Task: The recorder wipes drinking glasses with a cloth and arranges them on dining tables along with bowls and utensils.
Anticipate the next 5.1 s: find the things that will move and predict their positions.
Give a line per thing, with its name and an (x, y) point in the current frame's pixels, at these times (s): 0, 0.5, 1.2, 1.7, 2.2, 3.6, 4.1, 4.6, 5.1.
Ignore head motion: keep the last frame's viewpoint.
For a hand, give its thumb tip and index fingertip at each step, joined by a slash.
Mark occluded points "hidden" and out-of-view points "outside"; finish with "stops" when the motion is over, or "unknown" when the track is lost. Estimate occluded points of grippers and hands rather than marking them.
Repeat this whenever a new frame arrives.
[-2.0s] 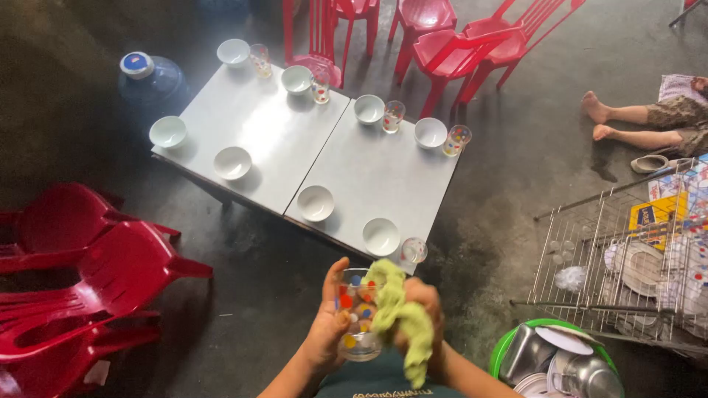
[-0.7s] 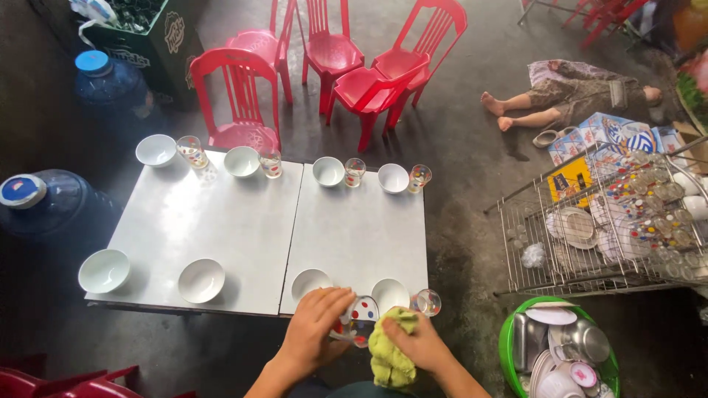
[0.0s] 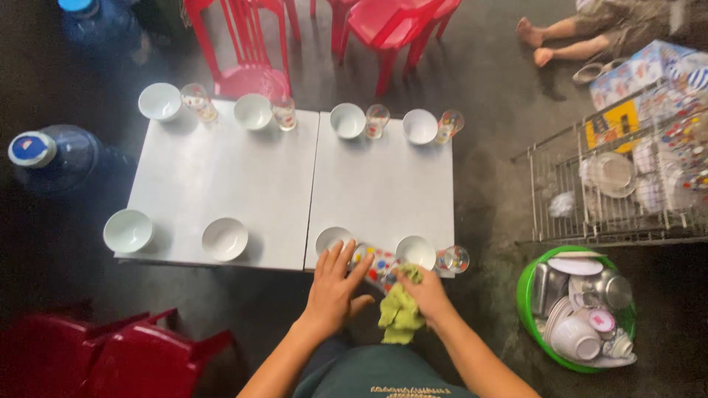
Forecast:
yellow-green cloth: (400, 307) (390, 280) (381, 276) (380, 279) (392, 302) outside (660, 311) (658, 247) (657, 200)
polka-dot drinking glass: (376, 268) (384, 245) (378, 244) (375, 247) (370, 258) stops
left hand: (367, 301)/(371, 256) (316, 294)/(293, 256) (307, 304)/(280, 271) (303, 302)/(277, 270) (318, 289)/(299, 255) (504, 309)/(519, 269) (534, 241)/(537, 202) (520, 215)/(515, 177) (596, 224)/(599, 183)
right hand: (397, 274)/(393, 272) (394, 250)/(396, 251) (383, 250)/(388, 249) (377, 247)/(392, 250) (394, 283)/(406, 285) (629, 395)/outside (665, 320)/(685, 304) (656, 253)/(670, 235) (661, 201)/(672, 186)

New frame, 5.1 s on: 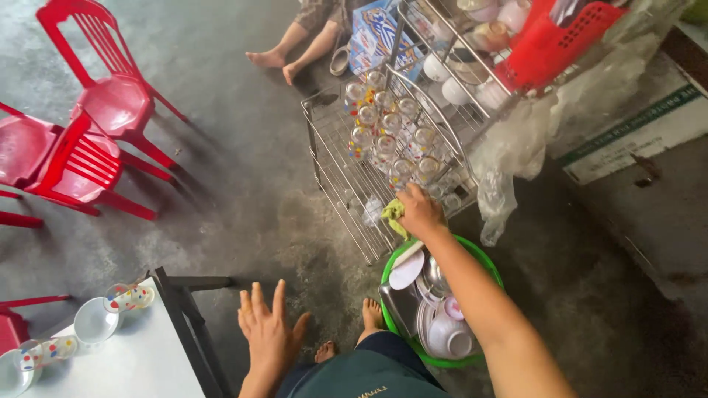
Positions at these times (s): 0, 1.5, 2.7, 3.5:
yellow-green cloth: (394, 216) (422, 191) (364, 234) (374, 268)
polka-dot drinking glass: (403, 184) (423, 163) (341, 277) (350, 286)
left hand: (307, 317)/(280, 280) (335, 317)/(305, 295) (366, 289)/(331, 253) (373, 305)/(342, 262)
right hand: (398, 214)/(397, 195) (414, 186)/(421, 154) (380, 212)/(373, 198) (383, 292)/(355, 274)

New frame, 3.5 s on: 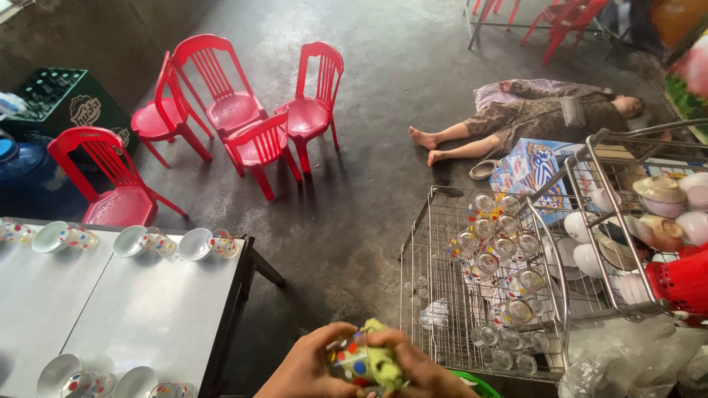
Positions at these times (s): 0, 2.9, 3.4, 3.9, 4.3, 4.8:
yellow-green cloth: (381, 359) (371, 371) (373, 375) (368, 389) outside outside
polka-dot drinking glass: (352, 359) (364, 335) (367, 339) (359, 352) outside outside
right hand: (375, 388)/(362, 353) (384, 357)/(373, 330) (387, 360)/(376, 332) (383, 373)/(374, 343) outside/(268, 394) outside

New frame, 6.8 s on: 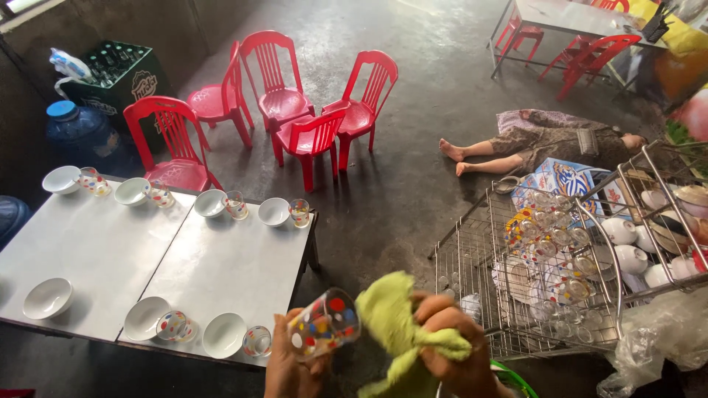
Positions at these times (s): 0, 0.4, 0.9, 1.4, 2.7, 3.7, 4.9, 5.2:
yellow-green cloth: (404, 328) (357, 336) (388, 331) hidden (372, 332) (384, 342) (381, 329) (383, 343)
polka-dot drinking glass: (324, 324) (340, 357) (373, 361) (353, 322) (357, 360) (358, 358) (363, 359) (369, 358)
left hand: (274, 317)/(303, 312) (346, 355)/(341, 333) (361, 383)/(362, 367) (336, 348)/(325, 325) (333, 345)/(337, 331) (350, 348)/(352, 329) (354, 371)/(345, 333) (367, 387)/(354, 344)
right hand: (417, 359)/(419, 351) (356, 349)/(359, 311) (379, 367)/(368, 344) unknown

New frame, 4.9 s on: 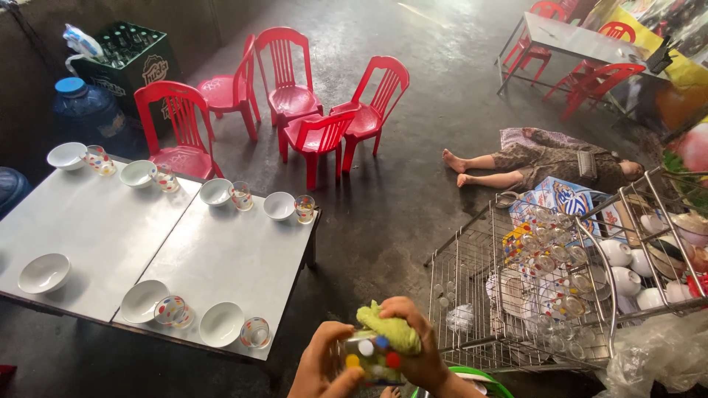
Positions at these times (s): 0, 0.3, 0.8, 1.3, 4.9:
yellow-green cloth: (388, 331) (387, 344) (366, 355) (340, 351) hidden
polka-dot drinking glass: (368, 358) (373, 358) (334, 369) (324, 377) (107, 283)
left hand: (358, 369)/(351, 332) (371, 387)/(361, 343) (327, 372)/(330, 332) outside/(314, 381) (130, 299)/(118, 276)
right hand: (371, 351)/(382, 320) (376, 345)/(371, 325) (350, 370)/(359, 347) (323, 361)/(323, 337) unknown

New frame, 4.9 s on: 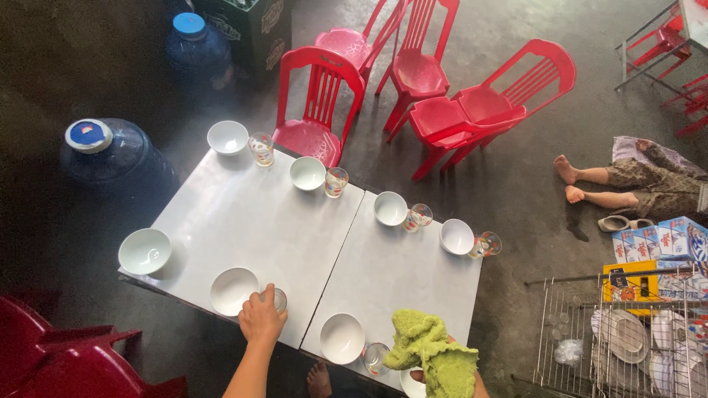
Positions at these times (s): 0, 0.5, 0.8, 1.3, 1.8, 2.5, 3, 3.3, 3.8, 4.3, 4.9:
yellow-green cloth: hidden hidden hidden (391, 363) outside hidden hidden hidden outside outside outside
left hand: (285, 314)/(270, 286) (285, 312)/(265, 280) (289, 314)/(261, 289) (294, 337)/(267, 311) (354, 353)/(331, 316) outside outside outside/(561, 356) (548, 361)/(536, 321) (573, 371)/(567, 329) outside

